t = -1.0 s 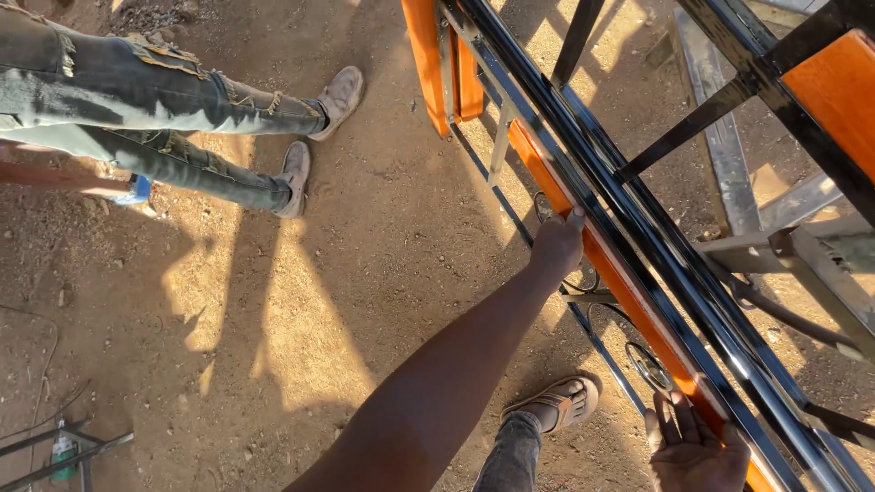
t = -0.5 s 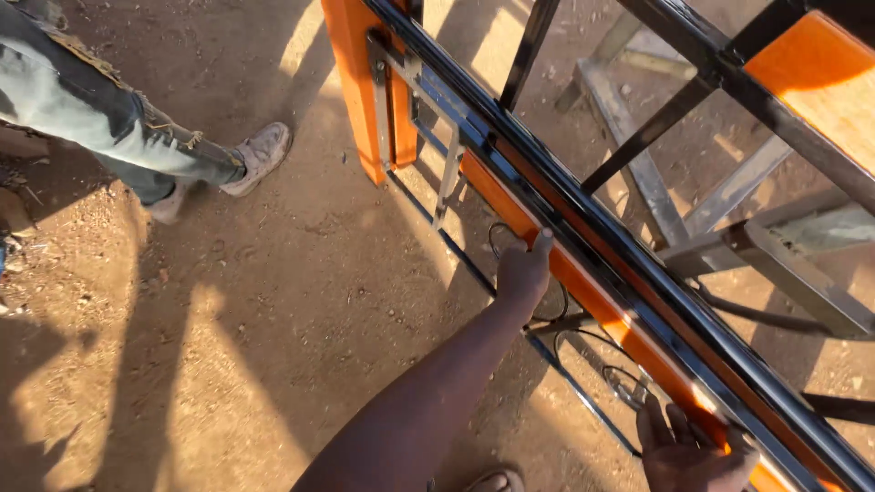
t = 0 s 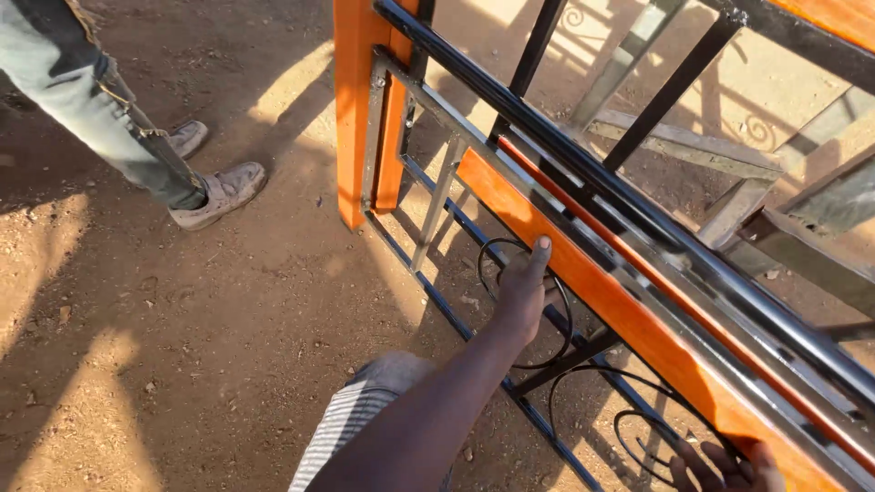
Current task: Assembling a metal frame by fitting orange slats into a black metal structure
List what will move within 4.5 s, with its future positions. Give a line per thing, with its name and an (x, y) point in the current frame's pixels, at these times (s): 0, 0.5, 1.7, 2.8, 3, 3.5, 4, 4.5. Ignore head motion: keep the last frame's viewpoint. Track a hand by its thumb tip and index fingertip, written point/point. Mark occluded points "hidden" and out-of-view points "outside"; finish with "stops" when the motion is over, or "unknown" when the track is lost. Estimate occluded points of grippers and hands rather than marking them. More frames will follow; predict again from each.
orange wooden slat: (612, 301) (625, 306) (631, 320) (610, 303) (615, 304) (623, 305) stops
left hand: (541, 242)/(545, 257) (546, 249)/(539, 250) (553, 260)/(548, 254) (555, 221)/(542, 238) (552, 218)/(532, 240) (576, 270)/(539, 282) (586, 282)/(587, 262) (585, 282)/(587, 265)
right hand: (758, 443)/(729, 437) (779, 458)/(752, 466) (744, 468)/(815, 487) (763, 459)/(808, 482) (724, 438)/(791, 463) (722, 427)/(804, 451) (731, 434)/(793, 403) (724, 428)/(793, 409)

